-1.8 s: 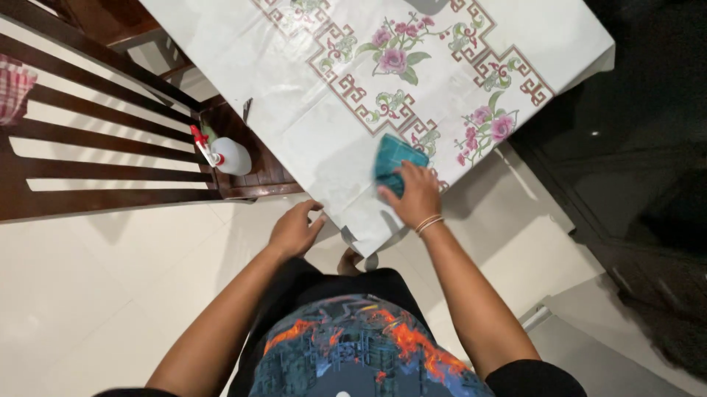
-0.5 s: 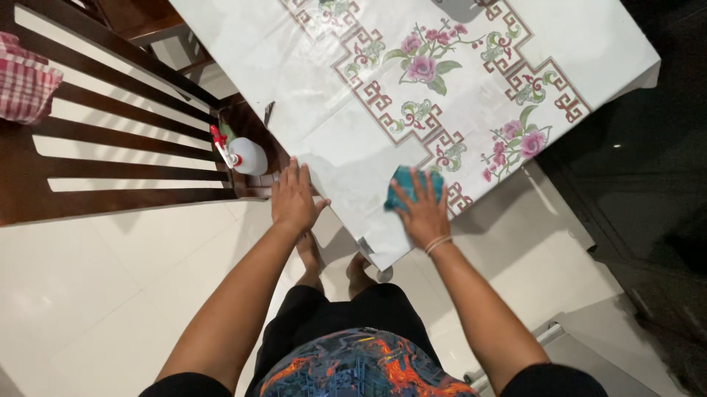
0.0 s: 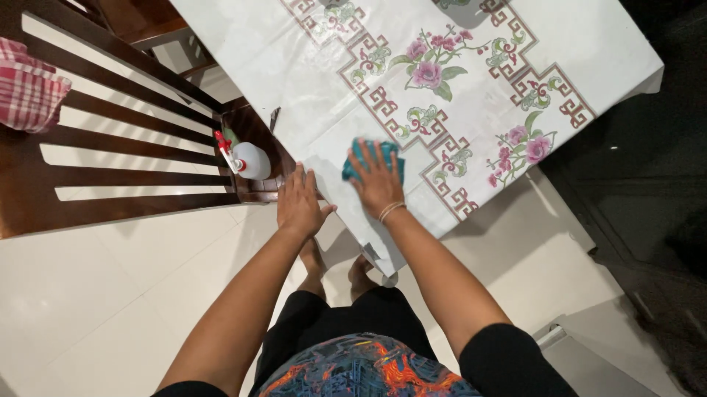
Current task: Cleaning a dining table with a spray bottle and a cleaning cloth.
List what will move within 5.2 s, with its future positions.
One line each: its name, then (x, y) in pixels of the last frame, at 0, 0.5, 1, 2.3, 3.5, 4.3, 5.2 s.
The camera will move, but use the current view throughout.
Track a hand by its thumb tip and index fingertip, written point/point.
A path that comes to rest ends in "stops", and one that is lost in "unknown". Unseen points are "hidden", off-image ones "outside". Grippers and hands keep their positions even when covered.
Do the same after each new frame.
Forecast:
teal cleaning cloth: (373, 163) (427, 136) (349, 148) (397, 187) (405, 202) (428, 214) (444, 187)
left hand: (337, 209)/(307, 169) (336, 209)/(308, 170) (335, 208)/(307, 168) (308, 192)/(312, 151) (363, 210)/(332, 161) (359, 213)/(329, 166) (356, 218)/(331, 164)
right hand: (354, 178)/(355, 148) (403, 152)/(404, 123) (332, 165)/(325, 137) (374, 205)/(369, 176) (383, 212)/(389, 184) (404, 220)/(412, 192) (418, 192)/(429, 165)

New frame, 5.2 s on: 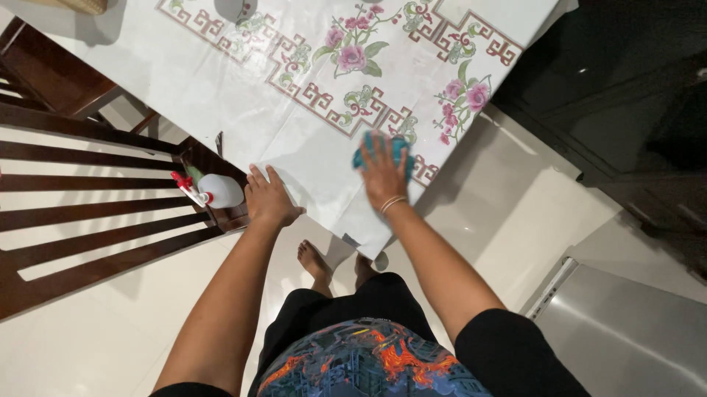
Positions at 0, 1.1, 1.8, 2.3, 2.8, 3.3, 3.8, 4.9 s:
teal cleaning cloth: (384, 158) (316, 175) (297, 102) (364, 87) (307, 159) (292, 83) (374, 79) (391, 111)
left hand: (304, 213)/(264, 167) (291, 213)/(251, 166) (274, 205)/(247, 167) (262, 204)/(237, 165) (281, 205)/(232, 161) (276, 204)/(236, 161) (308, 202)/(279, 147) (335, 205)/(316, 142)
right hand: (360, 169)/(362, 139) (298, 197)/(285, 169) (282, 123)/(268, 94) (345, 102)/(339, 72) (295, 178)/(279, 154) (275, 104)/(263, 78) (354, 97)/(351, 66) (370, 126)/(366, 98)

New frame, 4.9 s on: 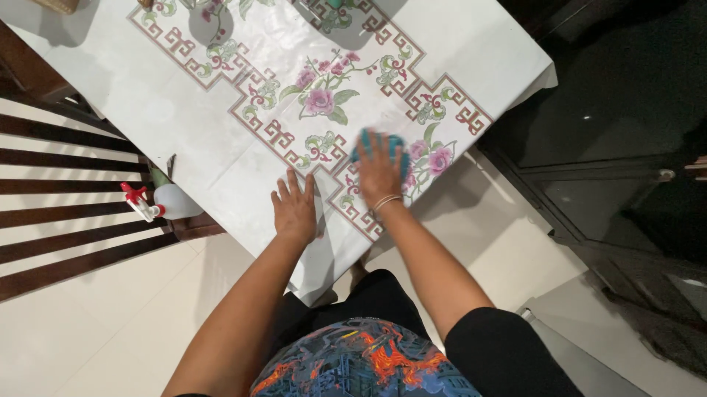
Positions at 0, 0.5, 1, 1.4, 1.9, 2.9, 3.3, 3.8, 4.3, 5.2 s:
teal cleaning cloth: (381, 153) (412, 165) (374, 165) (402, 168) (413, 139) (304, 128) (361, 80) (388, 129) (326, 130) (429, 88)
left hand: (318, 235)/(307, 172) (315, 237)/(305, 175) (314, 237)/(303, 173) (306, 221)/(300, 174) (327, 230)/(291, 193) (313, 221)/(290, 196) (309, 223)/(287, 196) (310, 219)/(289, 197) (308, 222)/(288, 199) (351, 213)/(308, 175)
right hand: (360, 164)/(360, 137) (392, 185)/(388, 155) (354, 178)/(348, 153) (385, 189)/(378, 162) (397, 159)/(388, 132) (296, 151)/(276, 132) (346, 101)/(336, 76) (371, 150)/(360, 125) (316, 153)/(297, 133) (407, 105)/(404, 76)

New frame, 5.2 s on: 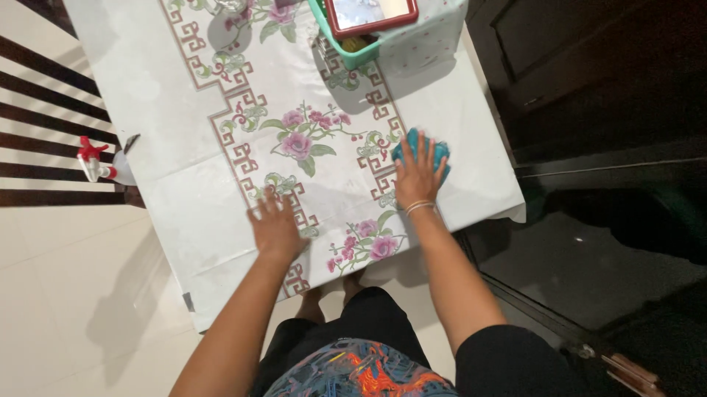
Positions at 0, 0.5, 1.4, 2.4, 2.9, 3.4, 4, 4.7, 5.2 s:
teal cleaning cloth: (421, 156) (395, 130) (483, 110) (484, 200) (464, 209) (500, 199) (500, 201) (397, 200) (473, 166)
left hand: (311, 244)/(282, 193) (351, 240)/(335, 186) (351, 237)/(337, 184) (353, 237)/(341, 184) (352, 237)/(340, 184) (353, 242)/(341, 187) stops
right hand: (396, 162)/(403, 136) (371, 143)/(370, 115) (460, 114)/(474, 88) (458, 202)/(473, 178) (441, 214)/(450, 189) (473, 198)/(490, 175) (474, 206)/(486, 182) (374, 211)/(371, 183) (447, 171)/(458, 144)

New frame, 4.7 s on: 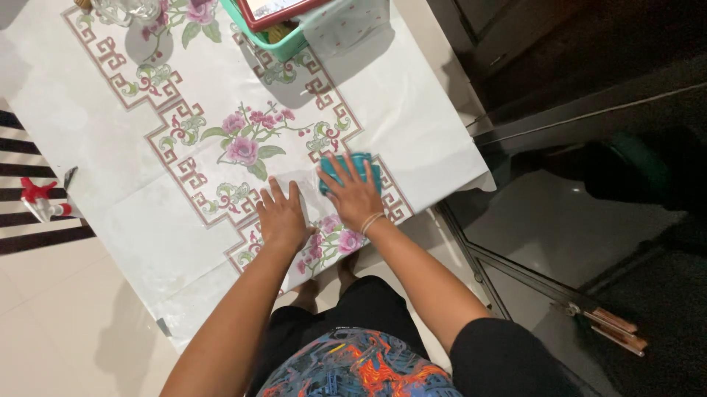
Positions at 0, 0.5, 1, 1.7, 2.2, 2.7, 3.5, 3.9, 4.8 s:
teal cleaning cloth: (350, 175) (419, 121) (454, 161) (413, 75) (336, 95) (271, 142) (175, 200) (146, 203) (219, 191)
left hand: (316, 232)/(289, 181) (317, 233)/(291, 181) (318, 233)/(292, 182) (317, 236)/(288, 187) (312, 240)/(280, 191) (272, 262)/(234, 238) (231, 318)/(190, 307) stops
right hand: (330, 193)/(319, 165) (394, 133)/(397, 103) (429, 167)/(441, 140) (389, 84)/(402, 45) (318, 111)/(312, 77) (261, 163)/(243, 135) (174, 224)/(145, 205) (146, 227)/(113, 213) (219, 214)/(195, 196)

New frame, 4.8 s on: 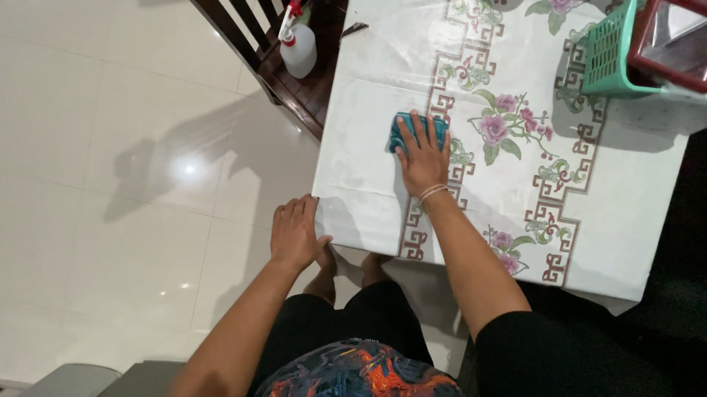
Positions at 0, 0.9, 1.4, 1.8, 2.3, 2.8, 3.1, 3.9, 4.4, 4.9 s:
teal cleaning cloth: (419, 135) (403, 98) (477, 137) (443, 204) (426, 136) (528, 140) (606, 158) (600, 260) (598, 219) (588, 150)
left hand: (328, 240)/(313, 199) (320, 233)/(318, 176) (324, 238)/(320, 181) (330, 227)/(337, 186) (381, 242)/(383, 192) (422, 245)/(425, 196) (432, 246)/(442, 199) (475, 258)/(499, 219) (486, 255)/(510, 218) (492, 246)/(515, 208)
right hand: (396, 150)/(398, 119) (381, 111)/(382, 79) (453, 150)/(463, 122) (422, 214)/(428, 185) (402, 149)/(403, 119) (500, 149)/(513, 121) (576, 160)/(596, 135) (567, 256)/(597, 236) (596, 222)/(615, 207) (585, 149)/(612, 131)

